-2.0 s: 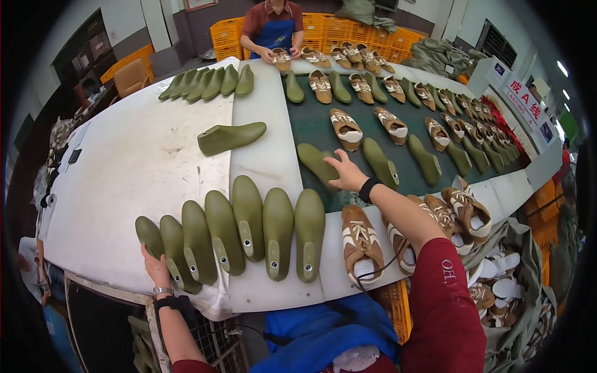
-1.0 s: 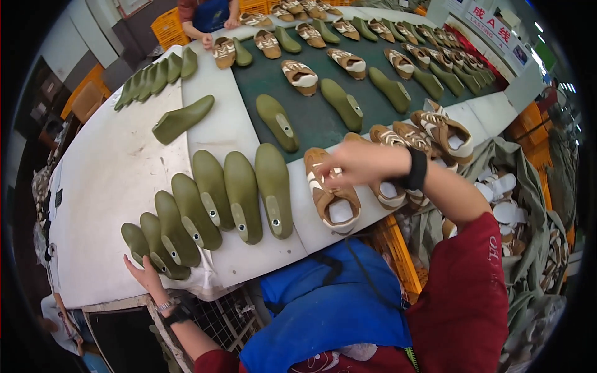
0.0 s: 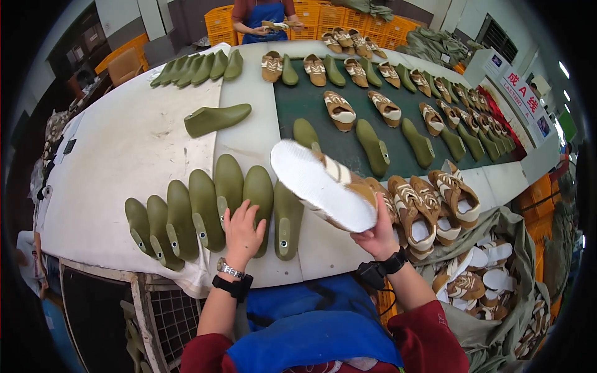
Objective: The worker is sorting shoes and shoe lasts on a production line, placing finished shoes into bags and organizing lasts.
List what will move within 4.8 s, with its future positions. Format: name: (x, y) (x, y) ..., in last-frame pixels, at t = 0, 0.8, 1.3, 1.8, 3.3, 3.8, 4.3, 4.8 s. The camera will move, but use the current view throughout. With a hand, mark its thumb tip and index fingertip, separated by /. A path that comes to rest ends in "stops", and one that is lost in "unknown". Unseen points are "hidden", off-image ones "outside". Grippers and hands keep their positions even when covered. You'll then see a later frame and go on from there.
brown and white sneaker: (326, 186) (288, 125) (303, 115) stops
green shoe last: (288, 220) (288, 220) (288, 220) (288, 220) (288, 220) (288, 220) (288, 220) (289, 201)
left hand: (262, 223)/(256, 208) (266, 228)/(258, 212) (264, 225)/(258, 208) (244, 221)/(239, 206) (243, 218)/(239, 204) (245, 221)/(241, 207) (258, 224)/(251, 210) unknown
right hand: (378, 192)/(352, 196) (284, 124)/(291, 128) (295, 150)/(288, 140) (408, 266)/(405, 253) (472, 275)/(474, 272) (414, 243)/(410, 234) (270, 250)/(271, 243) (275, 227)/(278, 227)

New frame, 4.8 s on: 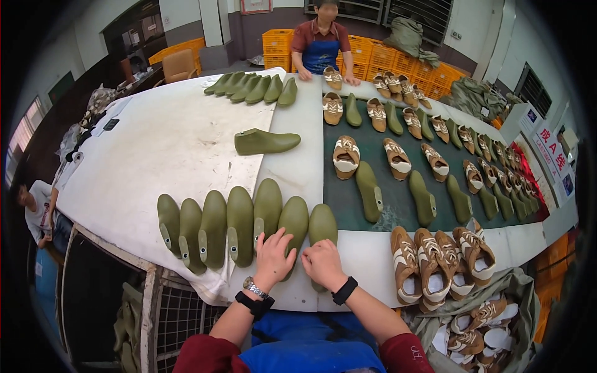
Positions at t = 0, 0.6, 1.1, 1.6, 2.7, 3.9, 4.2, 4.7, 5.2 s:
green shoe last: (266, 142) (266, 142) (267, 141) (264, 147) (292, 176) stops
green shoe last: (323, 235) (323, 236) (322, 233) (320, 231) (345, 247) stops
green shoe last: (293, 228) (293, 228) (293, 228) (293, 228) (292, 238) stops
right hand: (304, 257)/(307, 257) (304, 256)/(306, 254) (304, 261)/(306, 259) (300, 264)/(302, 262) (322, 268)/(324, 268) (315, 265)/(316, 266) stops

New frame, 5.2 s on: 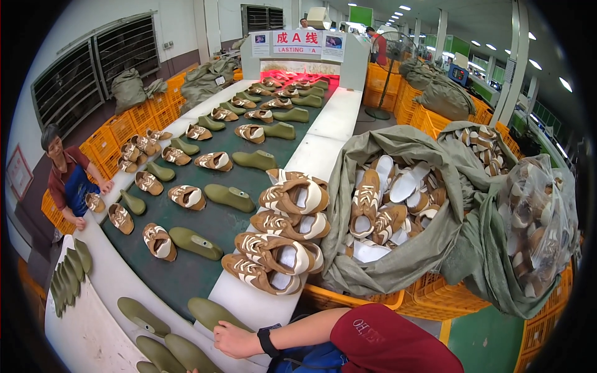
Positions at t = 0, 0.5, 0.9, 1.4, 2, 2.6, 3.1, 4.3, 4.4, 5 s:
green shoe last: (215, 316) (214, 316) (211, 320) (205, 325) (170, 299) (170, 292) stops
brown and white sneaker: (272, 253) (272, 253) (272, 253) (272, 253) (272, 253) (272, 253) (271, 248) (226, 306) (235, 309) (237, 309)
right hand: (223, 349)/(226, 347) (223, 348)/(226, 347) (225, 352)/(226, 350) (241, 347)/(231, 347) (192, 303)/(184, 284) (203, 321)/(197, 310) (304, 271)/(299, 263) (254, 325)/(259, 320) (262, 336)/(264, 327) (272, 340)/(271, 330)

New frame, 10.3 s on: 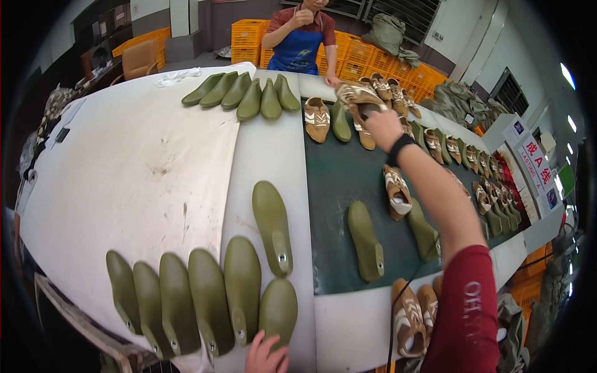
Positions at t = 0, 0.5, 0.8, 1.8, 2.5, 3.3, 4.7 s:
green shoe last: (272, 227) (272, 227) (272, 227) (272, 227) (272, 227) (271, 223) (283, 240)
brown and white sneaker: (361, 99) (345, 142) (388, 165) (386, 162) (348, 217) (379, 234) (379, 234)
right hand: (372, 129)/(372, 130) (355, 162)/(357, 163) (414, 174)/(417, 174) (410, 191)/(408, 184) (344, 232)/(345, 228) (275, 248)/(268, 232) (306, 291)/(301, 260)

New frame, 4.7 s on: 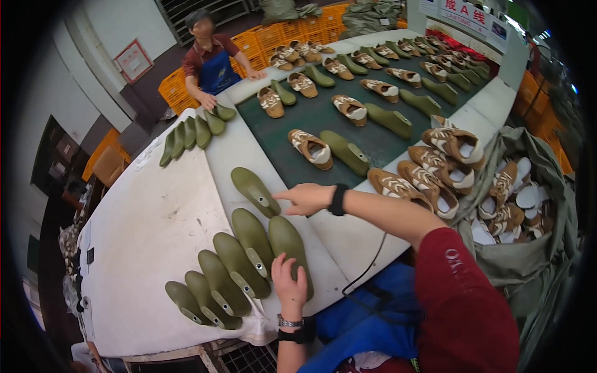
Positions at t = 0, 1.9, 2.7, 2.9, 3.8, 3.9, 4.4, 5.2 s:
green shoe last: (289, 252) (289, 252) (289, 252) (289, 252) (314, 195) (306, 179) (301, 170) (301, 170)
brown and white sneaker: (396, 189) (396, 189) (396, 189) (396, 189) (396, 189) (396, 189) (396, 189) (346, 179)
left hand: (300, 269)/(293, 261) (127, 336)/(115, 236) unknown

